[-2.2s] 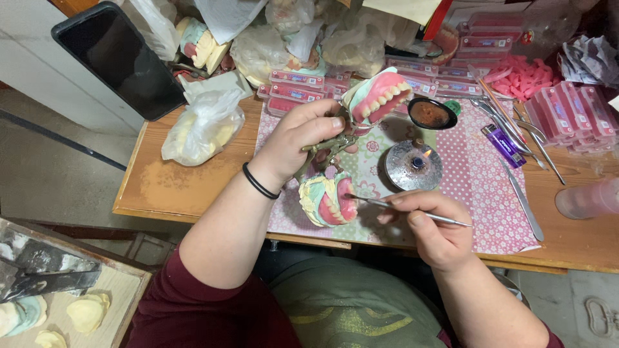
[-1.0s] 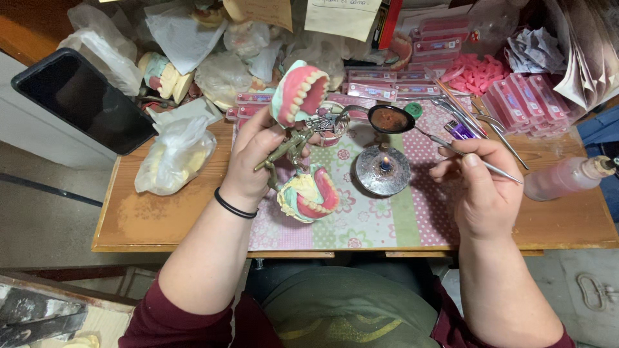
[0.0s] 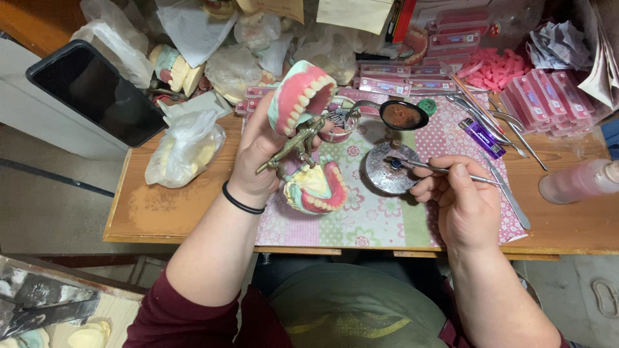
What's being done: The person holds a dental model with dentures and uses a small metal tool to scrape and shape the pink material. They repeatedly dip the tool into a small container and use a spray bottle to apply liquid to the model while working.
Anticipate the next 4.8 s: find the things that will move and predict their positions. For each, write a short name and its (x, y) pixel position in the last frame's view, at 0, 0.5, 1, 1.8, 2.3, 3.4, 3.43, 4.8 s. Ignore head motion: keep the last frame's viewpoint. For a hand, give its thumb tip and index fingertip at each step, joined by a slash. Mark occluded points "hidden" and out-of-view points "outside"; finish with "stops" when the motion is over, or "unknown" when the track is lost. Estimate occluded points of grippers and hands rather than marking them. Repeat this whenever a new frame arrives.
metal wax carving tool: (443, 170) (444, 172) (454, 173) (468, 154) (383, 212) (389, 212) (390, 212) (451, 173)
left hand: (279, 136)/(298, 87) (267, 142)/(307, 93) (270, 141)/(302, 93) (300, 129)/(311, 116) (304, 126)/(316, 114) (300, 128)/(315, 113) (299, 128)/(314, 112) (271, 140)/(298, 91)
right hand: (456, 166)/(435, 163) (456, 166)/(436, 164) (469, 167)/(448, 167) (481, 147)/(461, 146) (387, 218)/(371, 209) (390, 220)/(373, 212) (391, 220)/(374, 212) (461, 164)/(445, 166)

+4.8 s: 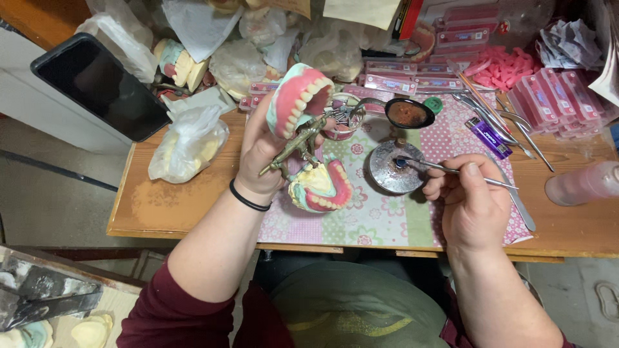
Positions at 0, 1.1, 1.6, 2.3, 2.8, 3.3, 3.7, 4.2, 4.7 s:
metal wax carving tool: (457, 173) (460, 168) (415, 204) (417, 210) (401, 212) (403, 214) (401, 212) (409, 216) (477, 174)
left hand: (276, 138)/(303, 88) (294, 148)/(304, 98) (308, 151)/(303, 99) (306, 135)/(306, 102) (307, 133)/(305, 102) (311, 135)/(309, 104) (306, 134)/(313, 103) (296, 135)/(303, 95) (290, 139)/(295, 88)
right hand: (467, 165)/(450, 166) (476, 164)/(461, 164) (428, 204)/(408, 201) (426, 211)/(406, 207) (403, 220)/(388, 208) (404, 221)/(388, 209) (402, 219)/(385, 206) (409, 225)/(392, 209) (484, 164)/(466, 167)

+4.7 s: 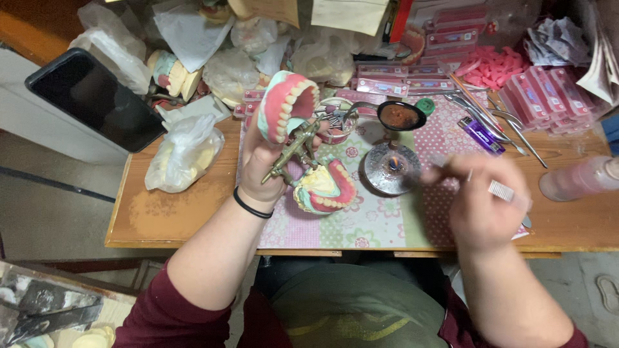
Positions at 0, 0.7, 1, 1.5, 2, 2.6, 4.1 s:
dental articulator with denture models: (301, 143) (299, 156) (305, 162) (309, 156) stops
metal wax carving tool: (469, 176) (475, 164) (458, 171) (462, 168) (470, 138) (453, 167) (415, 192)
left hand: (284, 147)/(288, 96) (273, 132)/(281, 114) (278, 135)/(281, 119) (281, 146)/(284, 121) (299, 164)/(300, 123) (311, 159)/(310, 115) (310, 161)/(304, 116)
right hand: (475, 166)/(458, 169) (485, 161)/(475, 157) (470, 164)/(457, 164) (476, 162)/(461, 161) (476, 130)/(464, 130) (478, 163)/(457, 162) (421, 198)/(403, 190)

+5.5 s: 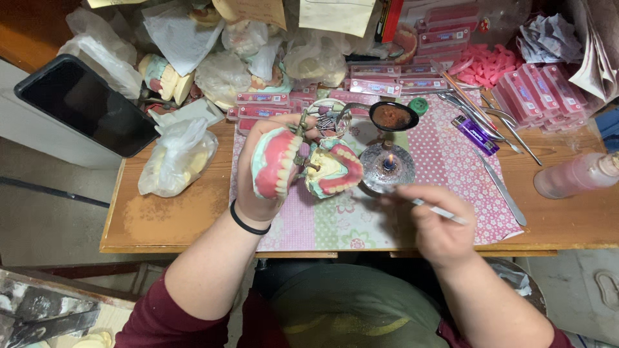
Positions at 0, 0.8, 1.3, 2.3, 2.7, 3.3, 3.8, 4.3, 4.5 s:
dental articulator with denture models: (301, 162) (288, 151) (287, 148) (284, 149) (287, 150) (287, 154) (311, 149) (323, 153) (327, 155)
metal wax carving tool: (414, 199) (482, 158) (431, 198) (442, 172) stops
plastic bottle with nozzle and pink liquid: (575, 176) (575, 176) (575, 176) (575, 176) (575, 176) (597, 170) (400, 204) (378, 211) (373, 205)
left hand: (299, 170)/(289, 123) (282, 153)/(289, 113) (284, 144)/(284, 123) (285, 148)/(281, 127) (284, 146)/(286, 127) (283, 159)/(292, 117) (314, 141)/(317, 117) (318, 143)/(329, 122) (324, 144)/(335, 126)
right hand: (414, 209)/(396, 192) (495, 163)/(476, 152) (465, 176)/(435, 196) (450, 180)/(447, 169) (445, 178)/(442, 169) (558, 173)/outside (383, 227)/(409, 182) (367, 227)/(384, 190) (363, 226)/(378, 185)

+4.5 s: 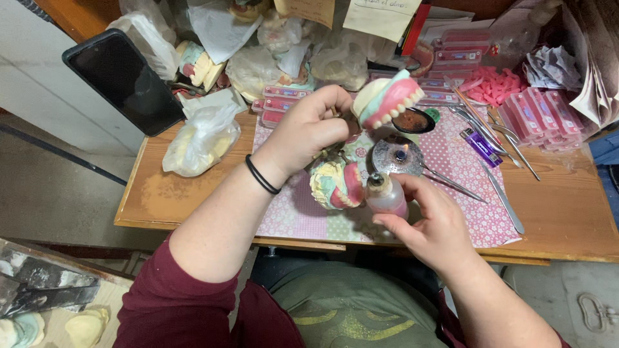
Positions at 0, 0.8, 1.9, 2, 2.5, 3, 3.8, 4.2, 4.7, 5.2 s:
dental articulator with denture models: (350, 143) (349, 140) (335, 145) (328, 142) (293, 131) (282, 125) (285, 125) (286, 124) (288, 125) (310, 148)
plastic bottle with nozzle and pink liquid: (386, 197) (387, 209) (390, 200) (391, 198) (381, 203) (377, 195) (378, 185) (368, 197) (382, 192) (394, 196)
left hand: (349, 133)/(361, 117) (345, 132)/(357, 114) (341, 122)/(354, 102) (336, 121)/(354, 104) (276, 128)/(299, 108) (259, 114)/(278, 107) (263, 111)/(281, 106) (264, 111)/(283, 105) (269, 112)/(286, 110) (290, 137)/(299, 133)
right hand: (374, 217)/(392, 178) (378, 230)/(387, 194) (384, 220)/(395, 183) (382, 221)/(393, 182) (377, 225)/(385, 186) (370, 217)/(385, 177) (368, 203)/(386, 165) (356, 216)/(376, 179) (369, 213)/(395, 173) (379, 213)/(407, 182)

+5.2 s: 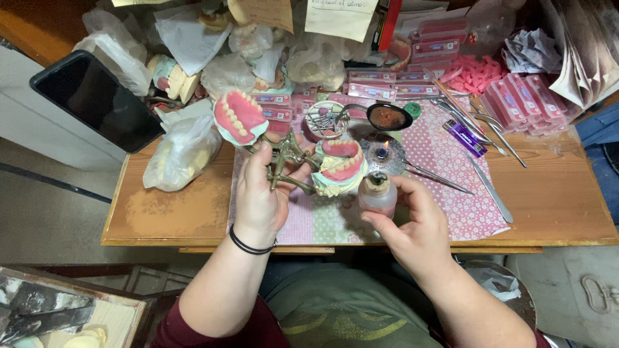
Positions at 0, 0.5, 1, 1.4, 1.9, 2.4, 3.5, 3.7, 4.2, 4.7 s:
dental articulator with denture models: (288, 155) (293, 155) (295, 157) (297, 154) (297, 156) (297, 158) (300, 162) (300, 162) (308, 162) (318, 165)
plastic bottle with nozzle and pink liquid: (377, 196) (385, 198) (385, 201) (375, 210) (382, 207) (392, 204) (532, 171) (531, 170) (537, 168) (537, 168)
left hand: (266, 146)/(277, 141) (271, 149)/(281, 144) (277, 148)/(294, 141) (279, 151)/(299, 140) (276, 149)/(294, 141) (275, 149)/(287, 147) (281, 154)/(293, 148) (282, 155)/(294, 148) (289, 153)/(303, 149) (303, 155)/(313, 149)
right hand: (363, 215)/(389, 181) (370, 214)/(393, 182) (370, 216)/(392, 184) (366, 231)/(383, 195) (372, 230)/(388, 192) (380, 221)/(397, 185) (520, 185)/(547, 160) (520, 184)/(542, 156) (505, 209)/(532, 205) (362, 227)/(375, 164)

